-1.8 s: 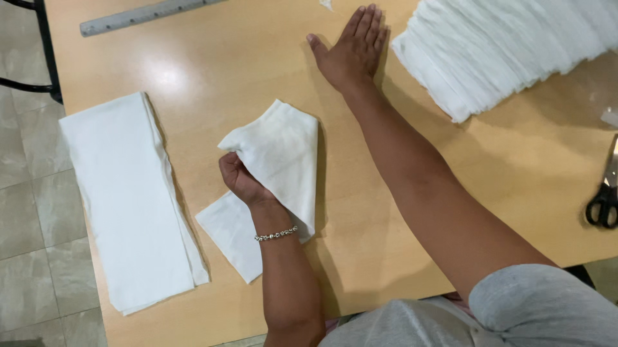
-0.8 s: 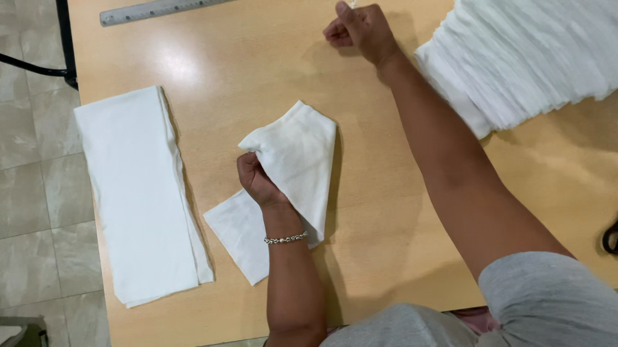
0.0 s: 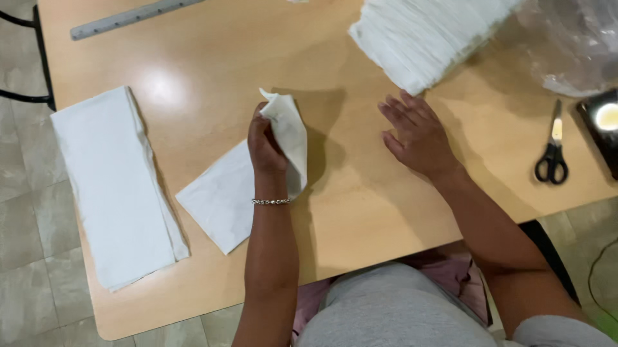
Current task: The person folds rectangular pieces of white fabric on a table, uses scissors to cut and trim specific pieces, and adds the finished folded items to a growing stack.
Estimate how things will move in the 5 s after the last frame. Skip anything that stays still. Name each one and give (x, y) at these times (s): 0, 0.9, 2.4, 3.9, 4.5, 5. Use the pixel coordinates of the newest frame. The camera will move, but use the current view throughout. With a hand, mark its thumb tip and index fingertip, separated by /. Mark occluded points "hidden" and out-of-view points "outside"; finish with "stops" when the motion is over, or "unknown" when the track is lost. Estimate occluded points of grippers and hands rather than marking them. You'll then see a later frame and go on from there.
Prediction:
white fabric piece: (241, 178) (300, 168) (296, 169) (301, 170) stops
black-handled scissors: (554, 147) (542, 147) (413, 196) (412, 187) (406, 184) (405, 180)
left hand: (273, 123)/(277, 115) (387, 172)/(384, 169) (383, 161)/(381, 158) (390, 172)/(400, 168) (390, 178)/(396, 171) (390, 185)/(393, 177)
right hand: (388, 130)/(384, 112) (535, 172)/(546, 166) (430, 206)/(399, 216) (424, 197)/(393, 206) (415, 190)/(391, 200) (406, 186)/(387, 195)

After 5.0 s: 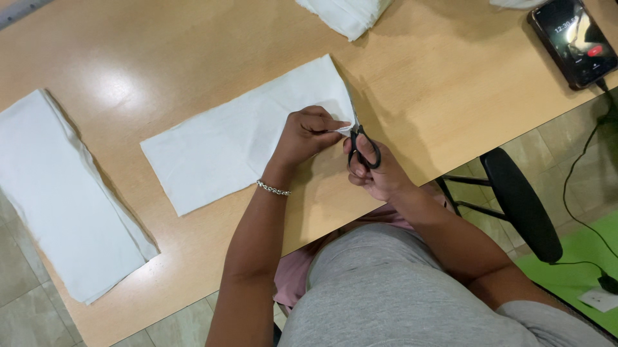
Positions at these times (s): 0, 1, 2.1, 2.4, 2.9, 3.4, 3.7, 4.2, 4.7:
white fabric piece: (251, 136) (250, 130) (255, 124) (252, 127) (237, 137) (259, 134) (274, 132) (338, 104) (299, 118)
black-handled scissors: (356, 127) (353, 110) (376, 95) (445, 78) (425, 77) (411, 67) stops
left hand: (344, 136)/(345, 127) (338, 150)/(333, 140) (334, 151)/(332, 140) (323, 112)/(319, 107) (215, 141)/(218, 132) (354, 142)/(345, 130) (327, 152)/(311, 131) (262, 144)/(278, 123) (249, 135)/(268, 120)
right hand: (361, 134)/(345, 148) (359, 111)/(358, 143) (360, 123)/(363, 118) (423, 125)/(463, 78) (428, 116)/(447, 80) (382, 84)/(360, 89) (353, 93)/(350, 90) (362, 60)/(358, 56) (322, 89)/(323, 78)

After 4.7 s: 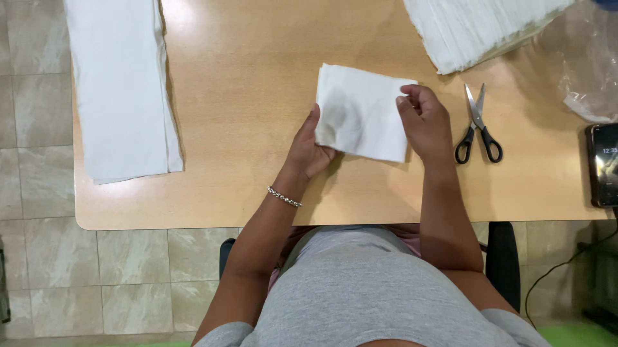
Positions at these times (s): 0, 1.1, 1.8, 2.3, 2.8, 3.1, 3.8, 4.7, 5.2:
white fabric piece: (365, 113) (365, 115) (336, 90) (331, 87) stops
black-handled scissors: (477, 120) (477, 120) (480, 119) (471, 144) (390, 160) (383, 149) (393, 138) (391, 132) (387, 128)
left hand: (314, 106)/(336, 102) (331, 148)/(321, 152) (373, 109)/(365, 70) (378, 121)/(372, 105) (374, 109)/(373, 107) (374, 111)/(375, 104) (370, 121)/(374, 95) (371, 119)/(382, 94) (370, 118)/(383, 94)
right hand: (400, 99)/(403, 91) (400, 103)/(416, 93) (473, 137)/(486, 127) (466, 170)/(472, 175) (393, 177)/(381, 174) (394, 156)/(367, 160) (409, 154)/(377, 155) (408, 143)/(374, 150) (401, 138)/(368, 147)

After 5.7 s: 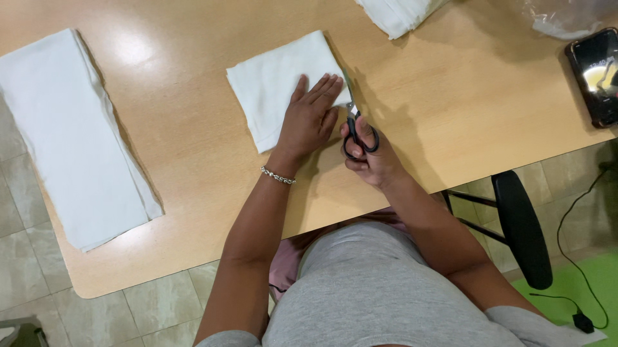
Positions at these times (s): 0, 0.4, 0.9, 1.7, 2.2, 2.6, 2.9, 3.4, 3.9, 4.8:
white fabric piece: (288, 89) (291, 90) (292, 90) (294, 93) (295, 92) (295, 90) (297, 91) (307, 89) (307, 96) (310, 97)
black-handled scissors: (351, 110) (350, 105) (348, 97) (351, 89) (352, 82) (352, 80) (347, 90) (346, 77) (347, 82) (363, 77)
left hand: (336, 107)/(343, 80) (335, 108)/(345, 83) (327, 104)/(342, 84) (332, 72)/(328, 44) (334, 72)/(328, 42) (332, 68)/(322, 38) (327, 45)/(318, 19) (332, 55)/(328, 49) (331, 68)/(326, 62) (333, 77)/(331, 68)
right hand: (364, 115)/(342, 131) (360, 106)/(339, 125) (356, 101)/(338, 119) (358, 94)/(353, 115) (358, 86)/(359, 106) (350, 92)/(353, 99) (349, 107)/(348, 117) (343, 98)/(349, 107) (345, 100)/(351, 111) (348, 112)/(351, 103)

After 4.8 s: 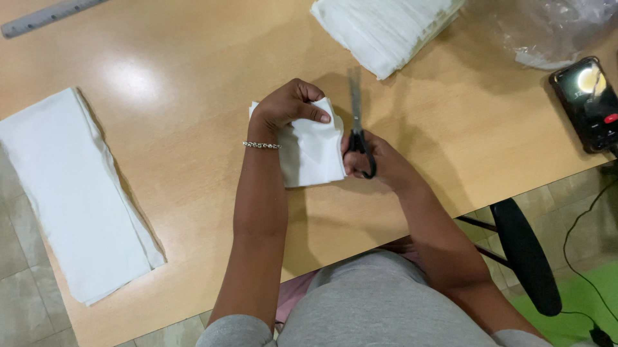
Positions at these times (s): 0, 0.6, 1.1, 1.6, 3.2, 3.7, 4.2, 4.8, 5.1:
white fabric piece: (305, 142) (303, 140) (303, 140) (300, 146) outside outside hidden hidden hidden
black-handled scissors: (355, 125) (443, 127) (421, 136) (426, 140) stops
left hand: (326, 121)/(324, 113) (310, 70)/(302, 57) (254, 138)/(237, 145) (271, 149)/(260, 146) unknown
right hand: (343, 160)/(345, 148) (445, 167)/(445, 146) (425, 159)/(415, 156) (325, 126)/(339, 113) outside outside unknown

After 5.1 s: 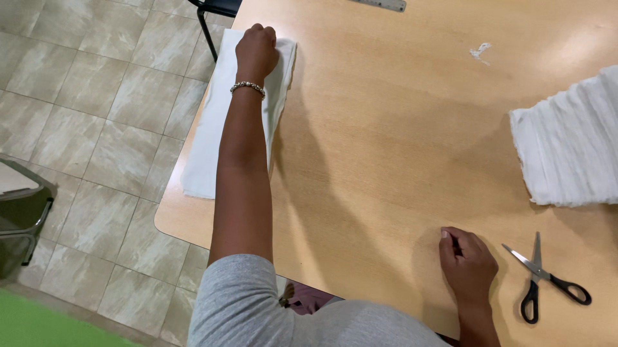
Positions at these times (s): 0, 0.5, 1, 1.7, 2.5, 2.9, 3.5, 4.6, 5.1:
black-handled scissors: (538, 272) (538, 272) (538, 272) (538, 272) (538, 272) (540, 271) (528, 265) (475, 265) (470, 257)
white fabric piece: (232, 116) (233, 116) (233, 117) (90, 158) (381, 209) (412, 202) (382, 187) stops
left hand: (261, 52)/(271, 48) (264, 49)/(274, 41) (258, 45)/(263, 47) (61, 172)/(77, 143) (460, 242)/(462, 199) (482, 247)/(493, 204) (462, 220)/(462, 209) (469, 214)/(465, 211) (469, 212)/(465, 211)
right hand: (448, 234)/(444, 231) (449, 235)/(445, 231) (450, 236)/(445, 232) (448, 234)/(445, 231) (504, 277)/(506, 268) (545, 293)/(569, 286) (534, 307)/(552, 293) (484, 284)/(460, 273) (480, 273)/(457, 268)

